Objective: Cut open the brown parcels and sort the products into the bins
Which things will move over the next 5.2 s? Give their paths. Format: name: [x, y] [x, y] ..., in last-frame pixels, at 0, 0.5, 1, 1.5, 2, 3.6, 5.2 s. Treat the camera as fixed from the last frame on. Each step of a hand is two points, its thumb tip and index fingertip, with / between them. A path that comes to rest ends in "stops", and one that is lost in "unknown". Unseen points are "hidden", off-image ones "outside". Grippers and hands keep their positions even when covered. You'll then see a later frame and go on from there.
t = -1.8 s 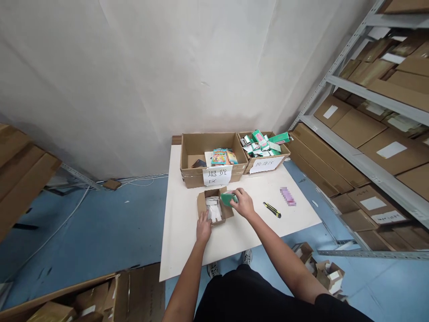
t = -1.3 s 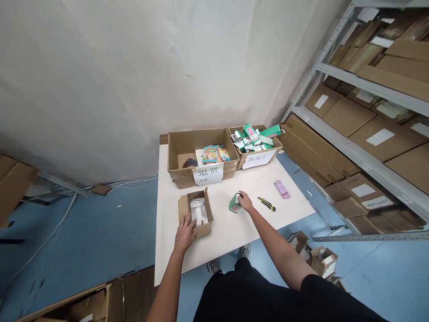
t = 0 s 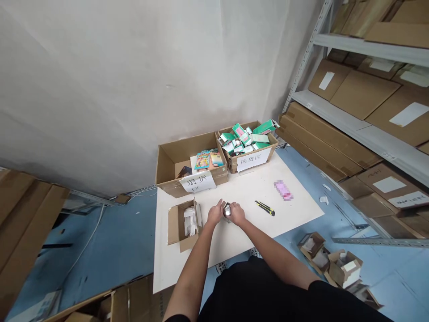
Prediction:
light blue tumbler with silver lid: [227, 210] [227, 208] [227, 205] [229, 191] [224, 188] [230, 186] [227, 210]
left hand: [222, 208]/[221, 200] [228, 217]/[228, 196] unknown
right hand: [227, 214]/[228, 209] [230, 214]/[225, 205] [228, 205]/[227, 194] [223, 188]/[225, 174] [225, 206]/[229, 173] [228, 198]/[236, 169] [227, 218]/[229, 210]

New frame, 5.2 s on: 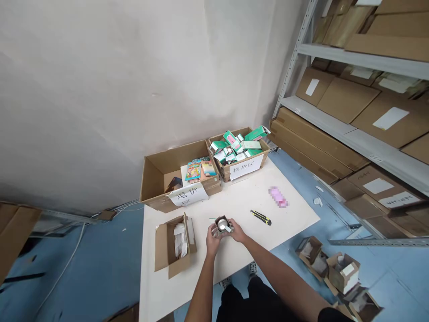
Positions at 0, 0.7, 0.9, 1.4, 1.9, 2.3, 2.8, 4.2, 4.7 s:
small open brown carton with white padding: [176, 243] [176, 243] [176, 243] [176, 243] [176, 243] [186, 242] [199, 230] hidden hidden
green product box: [222, 229] [232, 182] [244, 158] [250, 145] [259, 147] stops
light blue tumbler with silver lid: [222, 224] [232, 176] [245, 153] hidden hidden hidden hidden hidden hidden
left hand: [224, 232]/[216, 223] [232, 183]/[227, 176] [245, 159]/[241, 153] unknown
right hand: [222, 234]/[225, 224] [233, 184]/[234, 174] [247, 160]/[248, 150] [256, 146]/[254, 135] [234, 170]/[232, 158] [185, 230]/[178, 219] [204, 255]/[201, 252] [408, 316]/[409, 297] [300, 286]/[297, 268]

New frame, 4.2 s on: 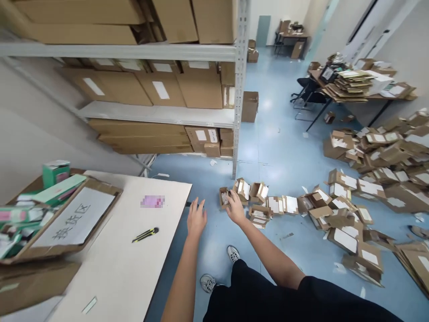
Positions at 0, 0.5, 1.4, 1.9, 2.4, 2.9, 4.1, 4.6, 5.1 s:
left hand: [204, 210]/[205, 199] outside/[123, 308] unknown
right hand: [229, 207]/[225, 196] [147, 290]/[129, 286] unknown

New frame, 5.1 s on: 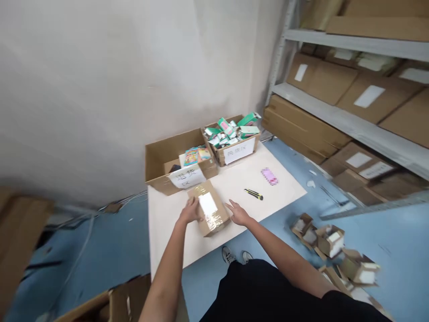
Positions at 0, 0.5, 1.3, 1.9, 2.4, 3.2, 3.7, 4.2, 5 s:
taped brown parcel with white labels: [208, 208] [211, 207] [215, 205] [214, 205] [214, 203] [220, 203] stops
yellow and black utility knife: [253, 193] [253, 192] [206, 189] [217, 201] [247, 207] [238, 182] [247, 193] stops
right hand: [233, 217]/[225, 204] [256, 196]/[255, 189] [210, 192]/[204, 184] [219, 210]/[214, 201] [246, 215]/[247, 202] [237, 187]/[239, 177] [249, 196]/[244, 191] stops

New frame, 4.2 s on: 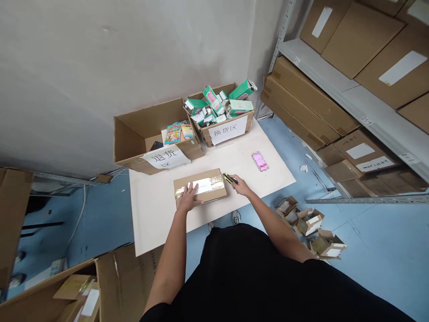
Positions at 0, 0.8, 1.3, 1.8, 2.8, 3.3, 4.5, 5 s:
taped brown parcel with white labels: [200, 189] [199, 188] [200, 189] [199, 188] [213, 183] [212, 185] [193, 186] [198, 188]
yellow and black utility knife: [231, 180] [230, 181] [230, 185] [233, 184] [273, 161] [264, 157] [218, 181] [225, 172]
left hand: [203, 201]/[197, 184] [203, 200]/[198, 184] [204, 200]/[198, 184] [203, 199]/[198, 185] [209, 191]/[201, 177] [207, 192]/[199, 177] [190, 202]/[196, 184] [214, 198]/[201, 184]
right hand: [231, 184]/[227, 178] [230, 185]/[227, 178] [231, 189]/[227, 183] [228, 189]/[234, 178] [265, 161]/[270, 159] [259, 161]/[265, 157] [211, 188]/[219, 183] [221, 177]/[225, 176]

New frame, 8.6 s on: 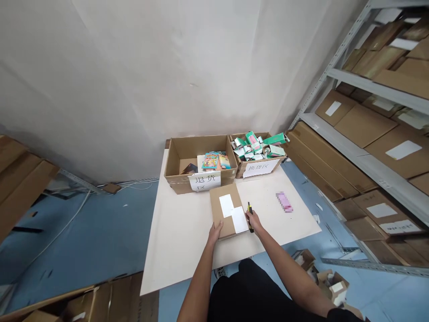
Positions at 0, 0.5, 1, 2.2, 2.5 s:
taped brown parcel with white labels: [228, 210] [238, 206] [235, 208] [238, 205] [240, 205]
yellow and black utility knife: [250, 216] [250, 219] [230, 190] [269, 217] [268, 200]
left hand: [221, 219]/[220, 218] [226, 211]/[220, 200] [236, 221]/[229, 199] [236, 216]/[230, 199] [246, 219]/[233, 207]
right hand: [245, 208]/[247, 212] [245, 209]/[246, 212] [230, 193]/[228, 185] [264, 221]/[269, 212] [258, 207]/[269, 197]

